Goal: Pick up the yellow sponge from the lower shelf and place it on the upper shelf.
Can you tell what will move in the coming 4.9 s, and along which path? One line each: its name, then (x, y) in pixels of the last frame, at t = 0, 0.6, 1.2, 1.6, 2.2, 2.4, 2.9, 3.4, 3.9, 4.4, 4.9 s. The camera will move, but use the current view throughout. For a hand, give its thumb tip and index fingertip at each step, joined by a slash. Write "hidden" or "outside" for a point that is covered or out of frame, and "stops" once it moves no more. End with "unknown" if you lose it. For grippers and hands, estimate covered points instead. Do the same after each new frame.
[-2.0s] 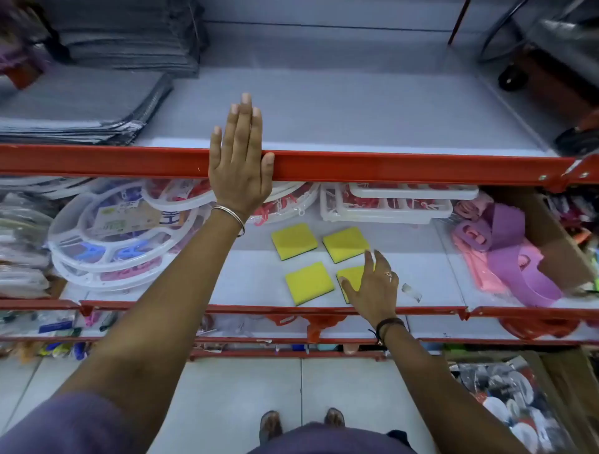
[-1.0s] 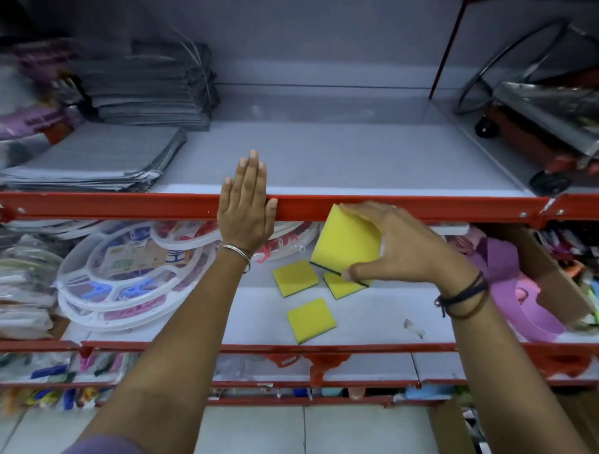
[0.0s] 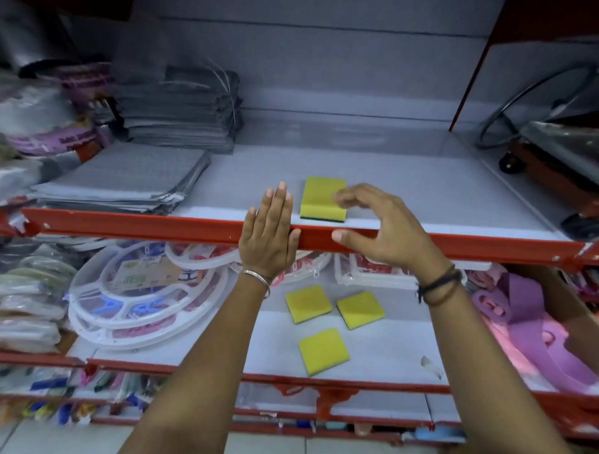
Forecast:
yellow sponge: (324, 351) (316, 349) (350, 309) (388, 183) (374, 201) (379, 199) stops
yellow sponge: (360, 309) (360, 309) (360, 309) (360, 309) (360, 309) (360, 309) (352, 307) (363, 310) (433, 231) (423, 202) (428, 204)
right hand: (333, 229)/(335, 201) (334, 359)/(313, 325) (335, 323)/(360, 302) (369, 174)/(405, 153) (371, 174)/(398, 166) (373, 240)/(380, 231) (367, 317)/(357, 284) (355, 320)/(373, 295) (415, 229)/(444, 209) (405, 187)/(443, 184) (358, 280)/(361, 273)

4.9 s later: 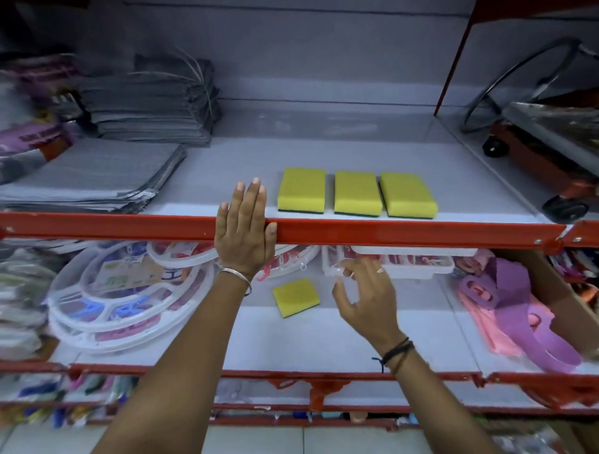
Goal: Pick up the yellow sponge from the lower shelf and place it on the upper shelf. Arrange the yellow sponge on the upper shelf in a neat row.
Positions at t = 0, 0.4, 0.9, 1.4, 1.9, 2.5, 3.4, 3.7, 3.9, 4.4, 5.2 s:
yellow sponge: (302, 190) (302, 190) (302, 190) (302, 190) (302, 190) (302, 190) (279, 198) (280, 200) (280, 199) (280, 200) (277, 192)
yellow sponge: (358, 193) (358, 193) (358, 193) (358, 193) (358, 193) (358, 193) (325, 199) (322, 202) (322, 201) (322, 201) (334, 205)
yellow sponge: (296, 297) (289, 296) (300, 302) (362, 273) (463, 180) (463, 195) (463, 195) (463, 195) (463, 195) (463, 195) (450, 193)
left hand: (269, 217)/(257, 183) (270, 219)/(260, 185) (272, 218)/(262, 183) (270, 211)/(256, 176) (270, 211)/(255, 178) (290, 172)/(297, 165) (283, 200)/(281, 184) (284, 202)/(282, 187) (282, 203)/(282, 187) (284, 203)/(285, 188) (400, 186)/(405, 175)
right hand: (340, 275)/(343, 268) (297, 307)/(294, 276) (299, 317)/(313, 286) (354, 285)/(380, 259) (449, 172)/(481, 164) (375, 171)/(390, 149) (319, 200)/(322, 180) (316, 204)/(318, 184) (316, 204)/(318, 184) (313, 205)/(316, 186) (455, 196)/(443, 186)

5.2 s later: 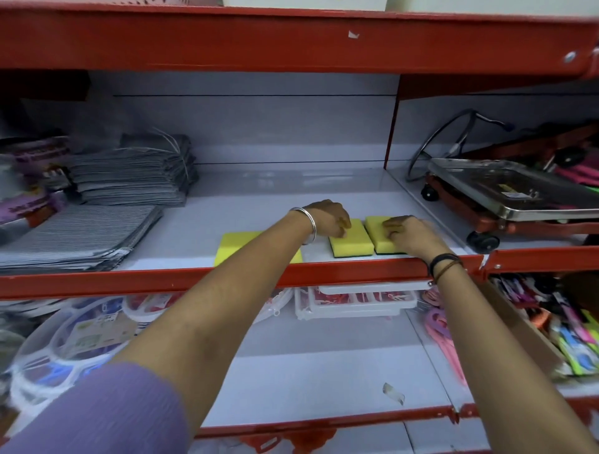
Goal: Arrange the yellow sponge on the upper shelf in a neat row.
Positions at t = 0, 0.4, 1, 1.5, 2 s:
yellow sponge: (351, 239) (325, 243) (321, 246) stops
yellow sponge: (386, 235) (362, 241) (357, 245) stops
left hand: (344, 231)/(350, 222) (318, 241)/(323, 231) (315, 247)/(320, 238) (271, 234)/(269, 226) (266, 246)/(261, 236)
right hand: (391, 237)/(382, 229) (365, 243)/(357, 234) (360, 249)/(350, 238) (346, 239)/(340, 229) (331, 249)/(333, 240)

